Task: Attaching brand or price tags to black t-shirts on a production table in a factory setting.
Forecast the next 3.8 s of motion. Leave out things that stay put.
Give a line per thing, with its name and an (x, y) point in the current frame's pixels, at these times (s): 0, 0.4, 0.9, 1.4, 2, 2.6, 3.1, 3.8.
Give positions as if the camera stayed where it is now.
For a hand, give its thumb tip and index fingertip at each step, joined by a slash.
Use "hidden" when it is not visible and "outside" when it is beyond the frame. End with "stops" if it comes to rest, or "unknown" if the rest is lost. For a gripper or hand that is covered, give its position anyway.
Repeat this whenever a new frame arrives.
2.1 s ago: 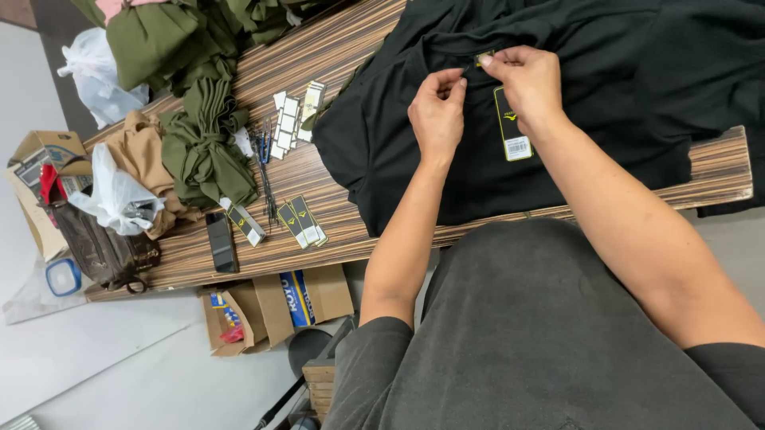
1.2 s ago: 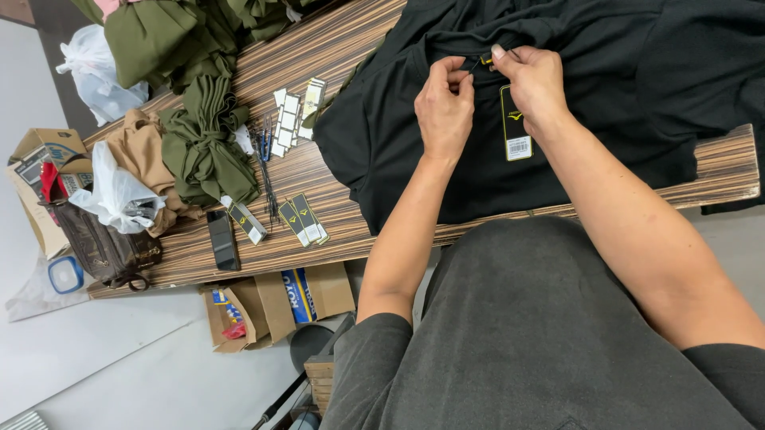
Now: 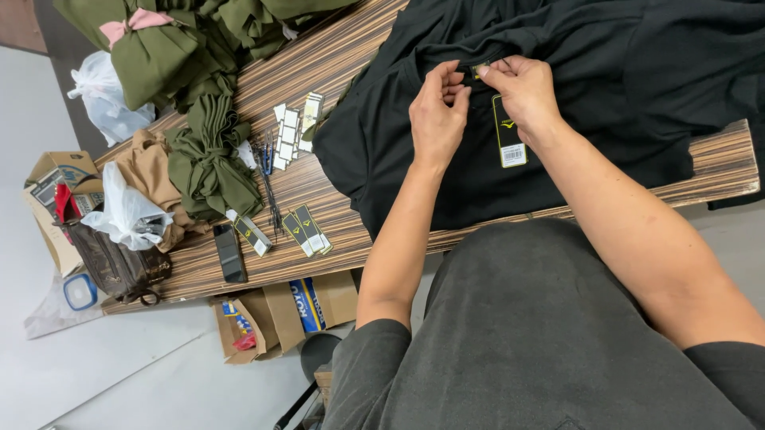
black t-shirt: (559, 119) (558, 120) (565, 121) (568, 122) (567, 123) (572, 127) stops
left hand: (466, 91)/(456, 64) (468, 86)/(464, 63) (491, 58)/(493, 64) (494, 67)/(499, 60) (494, 71)/(496, 63) (491, 72)/(490, 66) (497, 74)/(496, 70) (494, 76)/(493, 80)
right hand: (477, 68)/(488, 79) (476, 70)/(486, 82) (477, 70)/(484, 80) (479, 72)/(482, 75) (482, 77)/(480, 78) (504, 80)/(485, 80) (505, 83)/(501, 98) (500, 83)/(497, 84)

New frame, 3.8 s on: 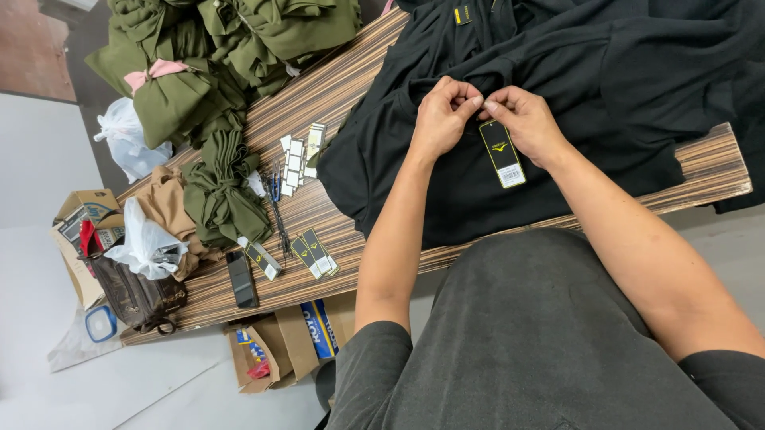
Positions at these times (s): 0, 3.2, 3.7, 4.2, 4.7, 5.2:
black t-shirt: (558, 141) outside outside outside stops
black and yellow hang tag: (502, 154) hidden hidden hidden outside outside
left hand: (479, 100)/(479, 103) outside/(759, 157) outside outside/(731, 286) outside/(762, 260) (730, 91)/(719, 96)

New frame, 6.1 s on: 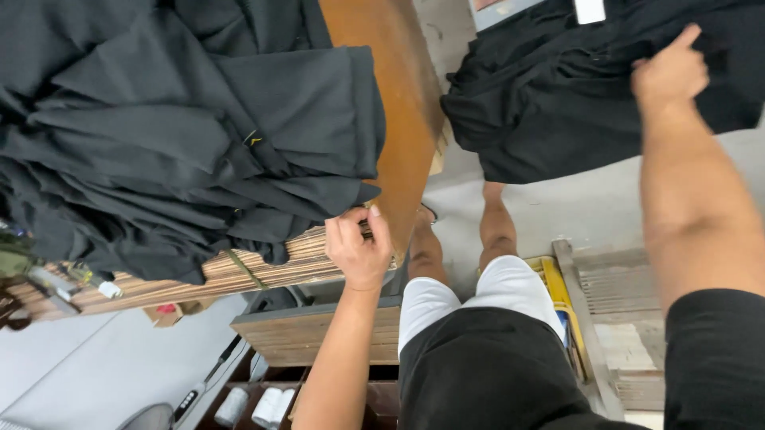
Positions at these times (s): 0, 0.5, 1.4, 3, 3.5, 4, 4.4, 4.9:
black t-shirt: (604, 90) (603, 87) outside stops
black t-shirt: (185, 137) (185, 137) (185, 137) (242, 183) (164, 299) (33, 413) (36, 425) (75, 312)
left hand: (368, 209)/(365, 217) (374, 212)/(372, 219) (300, 310)/(296, 306) (184, 234)/(194, 208) (18, 407)/(23, 395) outside outside outside
right hand: (641, 63)/(700, 28) (502, 105)/(516, 77) (429, 296)/(430, 289) (196, 283)/(166, 258) (276, 290)/(275, 256) unknown

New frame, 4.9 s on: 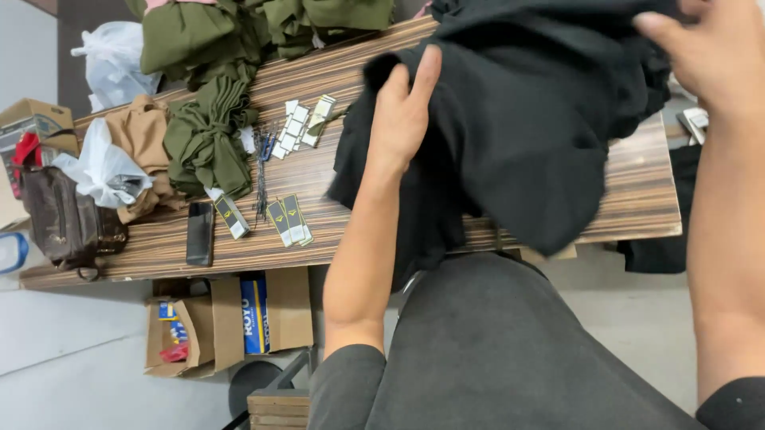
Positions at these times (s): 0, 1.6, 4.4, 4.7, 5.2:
black t-shirt: (526, 113) (499, 88) (509, 99) (510, 107) (499, 110)
left hand: (426, 61)/(439, 73) (321, 90)/(304, 80) (422, 159)/(389, 143) (420, 179)/(386, 156) (350, 179)/(346, 178)
right hand: (635, 29)/outside outside/(710, 11) outside (640, 47)/(657, 51) (543, 80)/(549, 53)

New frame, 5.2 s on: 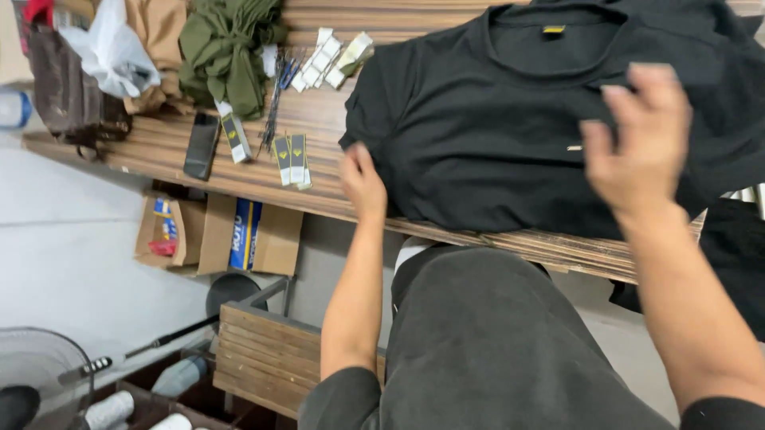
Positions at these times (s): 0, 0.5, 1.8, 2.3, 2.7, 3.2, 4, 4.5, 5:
black t-shirt: (538, 125) (546, 133) (525, 147) stops
black and yellow hang tag: (296, 161) (296, 161) (284, 153) (299, 152) (284, 144) (287, 114) (291, 62) (305, 144) (316, 155)
white label card with black lines: (318, 63) (318, 63) (318, 63) (318, 63) (318, 63) (318, 63) (306, 52) (340, 149) (328, 166)
left hand: (361, 150)/(358, 147) (356, 129)/(345, 128) (303, 173)/(302, 169) (315, 161)/(296, 163) (291, 151)/(292, 163) (334, 81)/(316, 63) (303, 71)/(301, 73) (320, 147)/(328, 154) (333, 160)/(331, 164)
right hand: (593, 118)/(611, 91) (542, 71)/(571, 33) (482, 140)/(485, 111) (440, 188)/(445, 177) (412, 196)/(409, 188) (406, 197)/(399, 191) (393, 186)/(384, 183) (331, 135)/(334, 140) (328, 148)/(328, 143)

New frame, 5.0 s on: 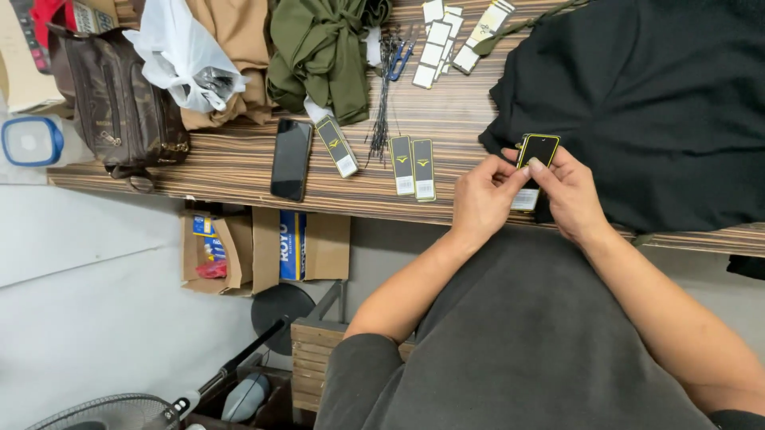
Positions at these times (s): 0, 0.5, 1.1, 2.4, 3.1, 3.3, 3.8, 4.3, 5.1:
black and yellow hang tag: (532, 170) (551, 198) (549, 202) (760, 198) outside outside outside outside outside
thin black tag string: hidden hidden (378, 121) (671, 241) outside outside outside outside outside
left hand: (530, 171)/(517, 176) (377, 119)/(368, 117) (358, 106)/(359, 112) (653, 244)/(656, 236) outside outside outside outside outside
right hand: (528, 157)/(520, 150) (543, 195)/(533, 172) (546, 198)/(534, 186) (736, 184)/(745, 174) outside outside outside outside outside

